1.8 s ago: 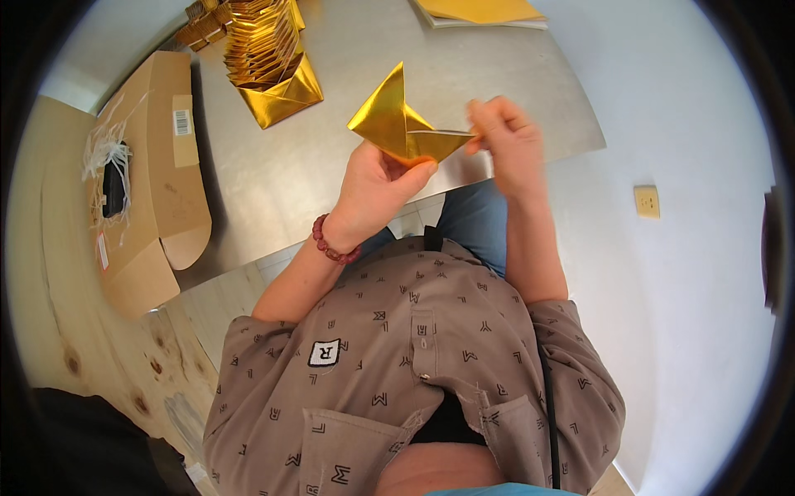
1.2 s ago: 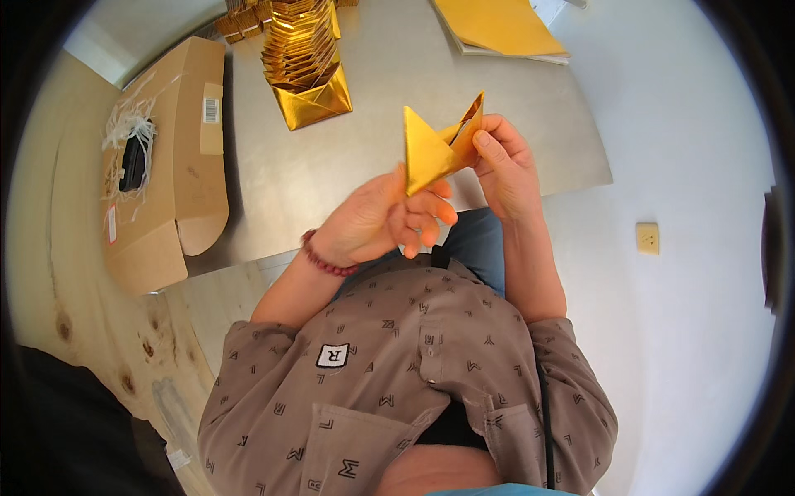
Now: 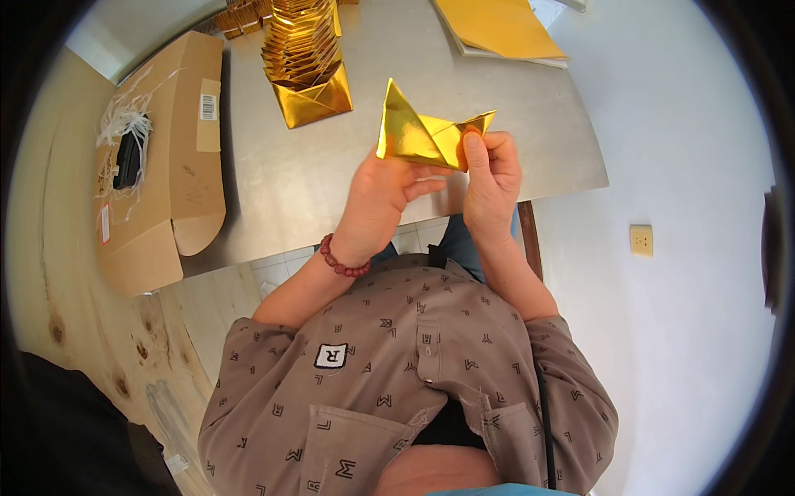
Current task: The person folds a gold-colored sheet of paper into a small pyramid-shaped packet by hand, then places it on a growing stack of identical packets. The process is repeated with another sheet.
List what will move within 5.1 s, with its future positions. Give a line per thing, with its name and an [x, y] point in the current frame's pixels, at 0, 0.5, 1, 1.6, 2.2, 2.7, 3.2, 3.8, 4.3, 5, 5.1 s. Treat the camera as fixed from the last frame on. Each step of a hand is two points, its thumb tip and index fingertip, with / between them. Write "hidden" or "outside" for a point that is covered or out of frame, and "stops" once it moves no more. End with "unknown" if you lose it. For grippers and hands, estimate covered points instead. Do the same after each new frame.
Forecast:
folded gold paper packet: [426, 138] [413, 147] [418, 154] [340, 184] [336, 127] [314, 102] stops
gold foil paper sheet: [498, 27] [498, 27] [498, 27] [498, 27] [498, 27] [498, 27] [498, 27] [498, 27] [497, 21] [499, 56] [489, 100]
left hand: [402, 153]/[426, 135] [442, 180]/[449, 166] [446, 190]/[454, 182] [357, 178]/[382, 205] [289, 179]/[354, 216] [308, 143]/[307, 141] [296, 143]/[299, 147] [270, 138]/[276, 145] [264, 135]/[271, 143] [313, 136]/[310, 122] [312, 132]/[303, 112]
right hand: [467, 139]/[469, 148] [446, 150]/[464, 168] [460, 148]/[470, 170] [459, 134]/[434, 119] [389, 127]/[390, 128] [351, 100]/[354, 93] [474, 68]/[470, 48] [496, 66]/[494, 53] [497, 61]/[498, 59] [563, 55]/[553, 50] [551, 50]/[537, 49]

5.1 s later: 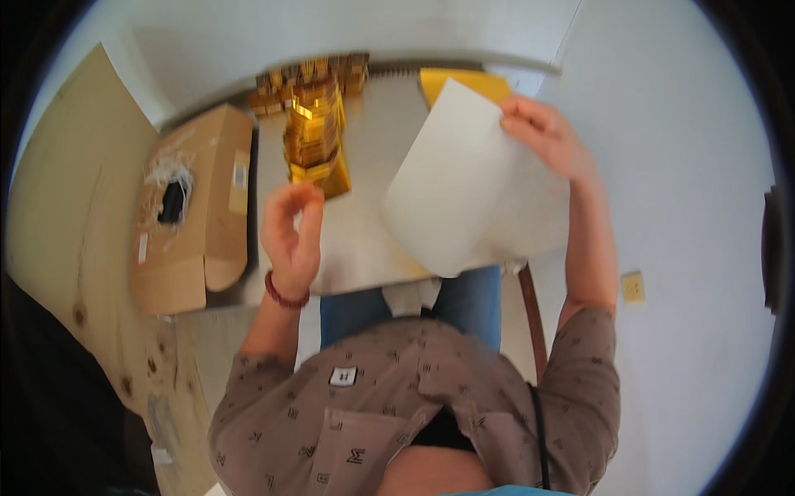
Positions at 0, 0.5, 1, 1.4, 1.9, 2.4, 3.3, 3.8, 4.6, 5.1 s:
gold foil paper sheet: [453, 176] [447, 228] [461, 221] [459, 207] [456, 214] [437, 221] [419, 242] [420, 246] [421, 231] [435, 220]
left hand: [316, 205]/[310, 189] [416, 290]/[442, 257] [434, 211]/[427, 212] [438, 198]/[430, 185] [438, 204]/[442, 167] [438, 196]/[440, 178] [445, 180]/[447, 169] [441, 178]/[443, 173] [424, 150]/[422, 154] [417, 139]/[414, 143]
right hand: [500, 125]/[490, 126] [441, 172]/[435, 159] [509, 179]/[498, 172] [492, 210]/[501, 179] [503, 197]/[510, 170] [498, 193]/[494, 189] [473, 186]/[477, 184] [470, 189]/[476, 187] [471, 189]/[475, 185] [494, 160]/[488, 169]

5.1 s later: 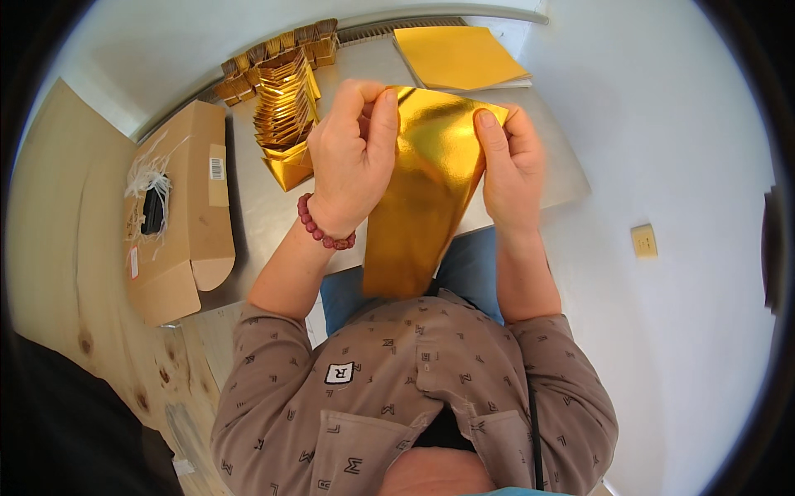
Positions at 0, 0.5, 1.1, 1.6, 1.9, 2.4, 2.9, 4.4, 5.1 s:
gold foil paper sheet: [422, 186] [432, 189] [425, 223] [431, 216] [432, 219] [432, 217] [433, 173] [440, 178] [441, 184]
left hand: [389, 100]/[387, 105] [392, 111]/[389, 115] [444, 134]/[439, 125] [441, 140]/[435, 139] [447, 145]/[441, 143] [450, 144]/[444, 139] [408, 157]/[407, 155] [406, 161]/[395, 162] [405, 163]/[436, 154]
right hand: [481, 112]/[476, 124] [510, 116]/[493, 132] [466, 136]/[465, 123] [476, 131]/[476, 127] [477, 131]/[474, 131] [475, 130]/[472, 130] [527, 91]/[522, 91] [499, 135]/[501, 136] [495, 137]/[497, 135]

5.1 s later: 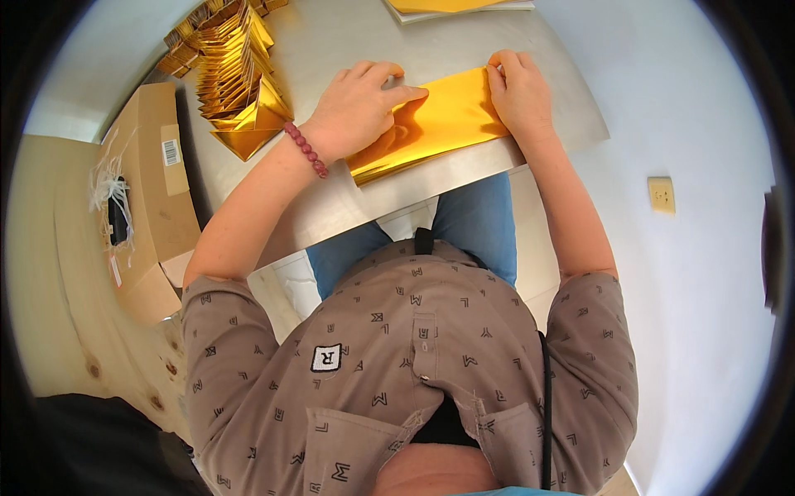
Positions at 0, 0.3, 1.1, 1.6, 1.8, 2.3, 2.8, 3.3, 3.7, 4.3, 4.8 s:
gold foil paper sheet: [429, 124] [429, 124] [445, 117] [442, 115] [440, 115] [443, 111] [441, 111] [443, 115] [437, 116] [416, 125] [417, 131]
left hand: [382, 104]/[419, 90] [398, 102]/[418, 92] [438, 104]/[436, 88] [434, 146]/[436, 85] [427, 153]/[436, 81] [424, 151]/[438, 78] [424, 145]/[438, 78] [425, 147]/[438, 77] [427, 147]/[437, 78] [377, 183]/[384, 93] [391, 205]/[395, 139]
right hand: [492, 67]/[494, 64] [490, 68]/[495, 69] [449, 124]/[495, 71] [450, 134]/[493, 68] [450, 134]/[493, 68] [481, 130]/[499, 61] [490, 138]/[495, 90] [496, 155]/[501, 122] [456, 98]/[447, 77] [454, 105]/[445, 82] [429, 131]/[431, 96]

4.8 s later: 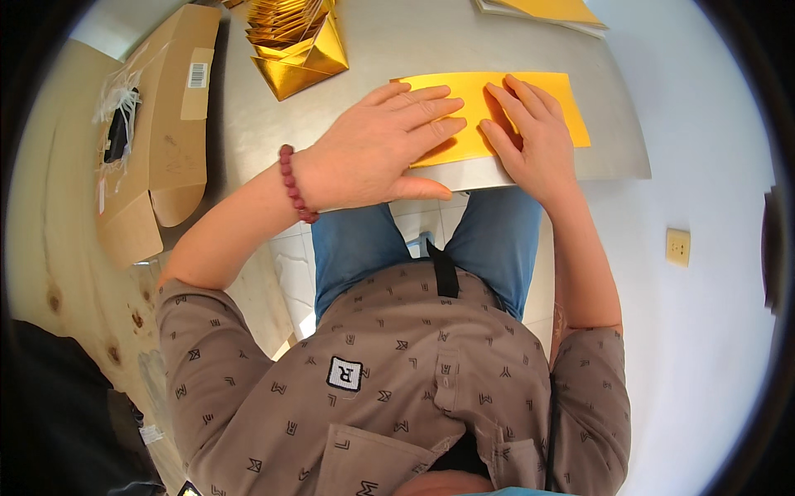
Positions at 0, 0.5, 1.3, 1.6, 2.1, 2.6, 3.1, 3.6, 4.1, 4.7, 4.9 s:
gold foil paper sheet: [478, 118] [476, 120] [478, 124] [476, 123] [495, 155] [479, 113] [472, 114] [464, 119] [475, 116] [493, 117] [479, 111]
left hand: [433, 188]/[457, 117] [411, 178]/[427, 121] [406, 179]/[419, 124] [411, 184]/[419, 123] [417, 213]/[429, 163] [382, 110]/[381, 86] [411, 137]/[425, 106] [404, 137]/[424, 99] [398, 147]/[417, 105] [481, 129]/[501, 90] [450, 141]/[466, 89]
right hand: [487, 123]/[496, 89] [495, 133]/[499, 96] [507, 150]/[508, 106] [497, 150]/[508, 106] [534, 197]/[521, 170] [496, 79]/[479, 65] [491, 100]/[484, 73] [455, 130]/[455, 90] [503, 109]/[518, 72] unknown

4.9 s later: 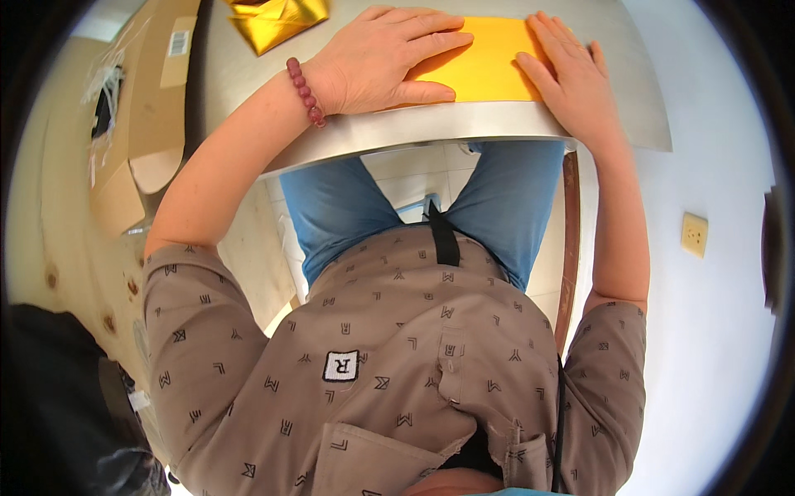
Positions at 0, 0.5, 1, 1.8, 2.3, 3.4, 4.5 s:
gold foil paper sheet: [478, 60] [461, 57] [463, 53] [483, 67] [489, 61] [473, 74] [464, 75]
left hand: [445, 90]/[463, 35] [390, 98]/[404, 35] [384, 94]/[395, 35] [353, 129]/[359, 79] [369, 79]/[363, 60] [417, 188]/[422, 107] [412, 197]/[422, 105]
right hand: [524, 56]/[531, 16] [524, 56]/[535, 17] [527, 53]/[536, 14] [464, 123]/[463, 111] [481, 92]/[487, 78] [490, 96]/[498, 73] unknown

